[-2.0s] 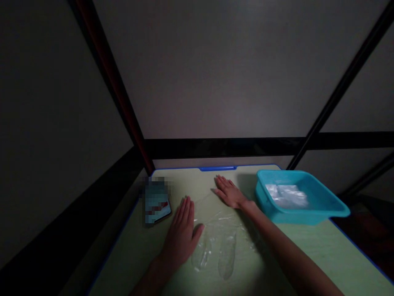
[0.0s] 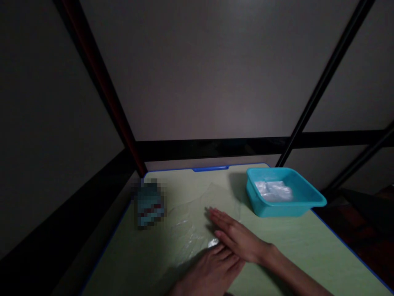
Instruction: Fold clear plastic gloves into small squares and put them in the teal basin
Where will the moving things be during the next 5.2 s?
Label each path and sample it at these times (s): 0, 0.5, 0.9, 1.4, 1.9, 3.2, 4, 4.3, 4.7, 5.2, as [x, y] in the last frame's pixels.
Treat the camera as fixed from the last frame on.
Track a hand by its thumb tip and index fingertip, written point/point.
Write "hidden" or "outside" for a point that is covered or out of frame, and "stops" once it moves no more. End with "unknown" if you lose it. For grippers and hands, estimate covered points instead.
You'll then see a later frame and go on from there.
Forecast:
clear plastic glove: [203, 226] [206, 224] [204, 224] [206, 225] [203, 218] [200, 220] [198, 219] [204, 229] [202, 232] [203, 233]
left hand: [239, 287]/[249, 260] [239, 274]/[251, 259] [239, 289]/[255, 266] outside/[252, 259] [222, 251]/[226, 231] [229, 264]/[229, 230] [231, 267]/[231, 231] [187, 213]/[191, 203] [175, 211]/[180, 203] [184, 210]/[185, 204]
right hand: [217, 235]/[207, 216] [217, 195]/[215, 183] [218, 202]/[216, 187] [262, 233]/[252, 226] [243, 227]/[236, 218] [232, 216]/[229, 203] unknown

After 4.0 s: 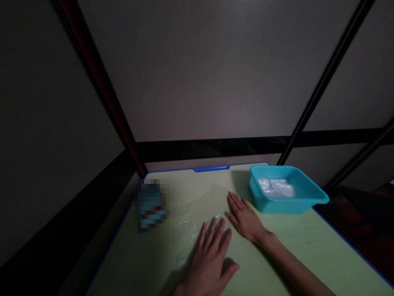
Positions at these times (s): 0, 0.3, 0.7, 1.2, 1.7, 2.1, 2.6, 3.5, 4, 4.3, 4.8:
clear plastic glove: [201, 220] [207, 230] [205, 232] [207, 234] [211, 234] [211, 232] [216, 220] [216, 223] [213, 222] stops
left hand: [235, 267]/[234, 232] [190, 214]/[193, 204] [177, 213]/[182, 204] [187, 211]/[188, 205] [202, 226]/[204, 231] [193, 221]/[196, 216] [198, 214]/[197, 200] [220, 202]/[220, 187] [203, 232]/[200, 209] [207, 230]/[202, 205] [208, 244]/[203, 208]

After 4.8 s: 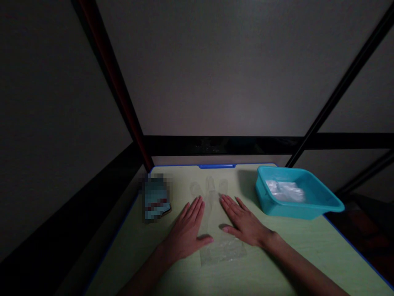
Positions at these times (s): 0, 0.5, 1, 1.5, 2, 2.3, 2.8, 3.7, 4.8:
clear plastic glove: [215, 222] [218, 220] [219, 222] [216, 215] [216, 210] [218, 215] [215, 211] [210, 202] [210, 200]
left hand: [210, 241]/[206, 205] [218, 239]/[217, 205] [213, 219]/[215, 197] [199, 266]/[207, 213] [205, 234]/[215, 218] [207, 237]/[217, 226] [206, 235]/[218, 230] [199, 197]/[198, 196] [194, 207]/[187, 189]
right hand: [224, 232]/[220, 202] [234, 263]/[220, 228] [243, 257]/[236, 255] [246, 233]/[241, 235] [249, 251]/[242, 237] [243, 236]/[232, 219] [239, 228]/[227, 220] [226, 198]/[226, 195] [231, 200]/[228, 190]

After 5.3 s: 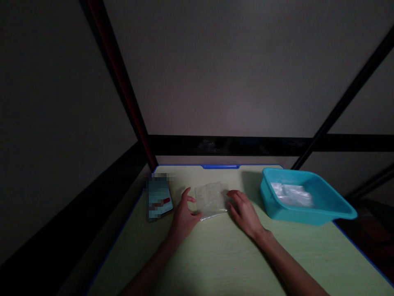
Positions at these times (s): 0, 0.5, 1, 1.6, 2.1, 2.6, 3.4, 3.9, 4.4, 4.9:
clear plastic glove: [212, 201] [214, 202] [210, 199] [212, 201] [212, 204] [217, 230] [212, 231] [216, 227] stops
left hand: [199, 213]/[191, 190] [199, 217]/[202, 198] [217, 240]/[215, 211] [207, 234]/[208, 207] [202, 224]/[208, 214] [200, 202]/[196, 210] [192, 199]/[194, 198] [201, 213]/[206, 215] [196, 208]/[195, 208] [197, 211]/[197, 213]
right hand: [232, 204]/[227, 197] [238, 201]/[231, 190] [223, 221]/[218, 201] [236, 210]/[229, 209] [239, 212]/[236, 215] [241, 206]/[243, 209] [222, 230]/[217, 202] [229, 231]/[222, 206] [241, 249]/[232, 234] [244, 243]/[235, 240]

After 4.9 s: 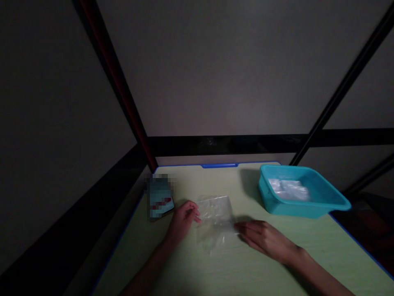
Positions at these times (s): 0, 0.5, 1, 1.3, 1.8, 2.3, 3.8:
clear plastic glove: [215, 222] [214, 220] [215, 221] [214, 213] [211, 206] stops
left hand: [197, 209]/[197, 211] [198, 208]/[197, 211] [196, 209]/[196, 211] [194, 210]/[195, 210] [193, 208]/[193, 206] [193, 207]/[192, 205] [220, 216]/[208, 197]
right hand: [244, 238]/[236, 236] [236, 226]/[228, 223] [240, 225]/[231, 223] [237, 213]/[234, 216] [233, 204]/[229, 198] [230, 201]/[228, 198] [220, 209]/[217, 193]

